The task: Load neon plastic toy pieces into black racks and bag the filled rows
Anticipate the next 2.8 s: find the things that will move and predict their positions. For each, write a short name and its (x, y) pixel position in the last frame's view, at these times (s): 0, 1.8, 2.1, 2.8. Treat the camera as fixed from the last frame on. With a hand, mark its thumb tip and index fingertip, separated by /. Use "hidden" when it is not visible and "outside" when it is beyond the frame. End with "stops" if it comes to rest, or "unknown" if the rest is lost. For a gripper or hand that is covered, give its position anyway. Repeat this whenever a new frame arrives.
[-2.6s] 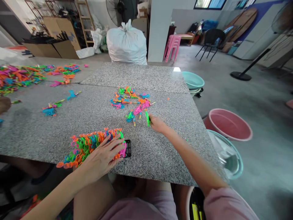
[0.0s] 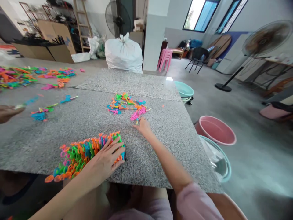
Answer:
black rack filled with neon toys: (89, 156) (136, 145) (137, 147) (140, 152)
pink toy piece: (135, 117) (157, 170) hidden hidden
clear plastic bag: hidden hidden (221, 161) (243, 201)
left hand: (123, 159)/(126, 152) (135, 178)/(151, 179) unknown
right hand: (134, 127)/(138, 122) (153, 171)/(154, 164) (222, 167)/(225, 165) (244, 185)/(238, 191)

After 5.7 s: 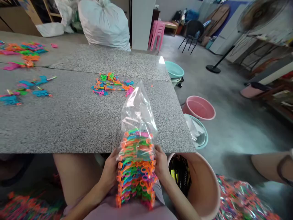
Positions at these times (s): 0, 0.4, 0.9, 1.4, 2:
black rack filled with neon toys: (136, 168) (138, 164) (141, 165) (132, 173) (126, 174)
clear plastic bag: (137, 121) (137, 119) (148, 132) (131, 144) (126, 152)
left hand: (123, 154)/(122, 153) (121, 156)/(125, 157) (119, 172)/(125, 168) (116, 188)/(114, 195) (106, 205)/(115, 208)
right hand: (151, 153)/(147, 153) (158, 152)/(155, 157) (165, 181)/(158, 175) (157, 177)/(153, 182) (152, 195)/(144, 191)

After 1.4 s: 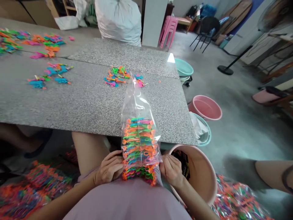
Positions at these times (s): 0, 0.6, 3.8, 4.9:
clear plastic bag: (139, 128) (134, 135) hidden hidden
pile of loose neon toy pieces: (121, 77) (121, 77) (121, 77) (126, 80)
left hand: (125, 161)/(123, 166) (116, 173)/(124, 175) unknown
right hand: (160, 157)/(156, 161) (155, 171)/(148, 167) (114, 110)/(113, 108) (147, 90)/(148, 88)

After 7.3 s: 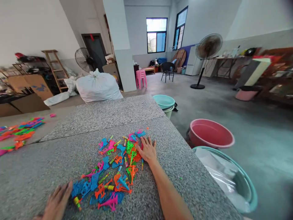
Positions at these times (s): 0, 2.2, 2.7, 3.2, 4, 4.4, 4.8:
right hand: (136, 145)/(139, 139) outside outside outside unknown

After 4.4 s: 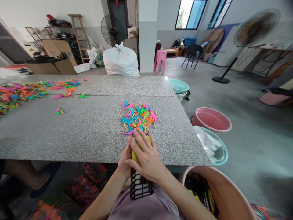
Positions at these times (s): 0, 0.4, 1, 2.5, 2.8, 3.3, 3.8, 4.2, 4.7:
black rack with yellow label: (141, 166) (117, 148) (133, 151) (144, 145) (141, 144) (139, 144) stops
pink and blue toy piece: hidden hidden (149, 132) (136, 143) (130, 143) (122, 145) stops
orange and blue toy piece: hidden hidden hidden hidden hidden hidden (162, 124) (164, 133) (140, 133)
left hand: (132, 139)/(141, 137) (104, 133)/(119, 134) (149, 161)/(151, 150) (133, 168)/(135, 158) (133, 168)/(134, 160) (125, 151)/(126, 150) stops
right hand: (128, 162)/(128, 141) (111, 186)/(106, 164) (150, 135)/(146, 131) (130, 149)/(130, 150) (128, 150)/(128, 147) (141, 152)/(140, 142) (149, 121)/(146, 119) (172, 135)/(174, 137) (134, 139)/(134, 138)

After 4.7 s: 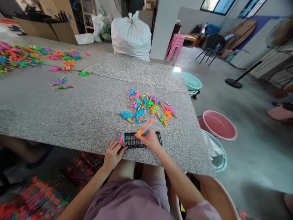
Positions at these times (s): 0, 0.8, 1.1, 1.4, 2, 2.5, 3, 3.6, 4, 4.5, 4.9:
orange and blue toy piece: (145, 128) (122, 133) (123, 133) (123, 138) (123, 132) (123, 134) (122, 134) (122, 134) (119, 131) (121, 133) (121, 134)
green and orange toy piece: (163, 119) (165, 117) (162, 116) (169, 123) (130, 140) (125, 140) (125, 140) (126, 139) (123, 140) stops
blue toy piece with yellow tip: (126, 116) (126, 116) (126, 116) (126, 116) (126, 116) (126, 116) (136, 119) (128, 129) (123, 128) (124, 130) (125, 131)
left hand: (126, 146)/(126, 146) (119, 148)/(115, 136) (124, 138)/(129, 131) (125, 141)/(130, 136) (122, 143)/(131, 133) (126, 141)/(131, 136) (125, 142)/(132, 135) (124, 142)/(130, 138) (124, 142)/(130, 134) (123, 141)/(129, 136) (123, 142)/(129, 136)
right hand: (138, 133)/(138, 132) (161, 120)/(160, 117) (161, 118)/(159, 119) (177, 121)/(173, 122) (128, 144)/(127, 143) (130, 135)/(129, 129) (135, 125)/(134, 124) (127, 132)/(125, 124) (122, 130)/(118, 125) (141, 122)/(138, 120) (138, 110)/(136, 113)

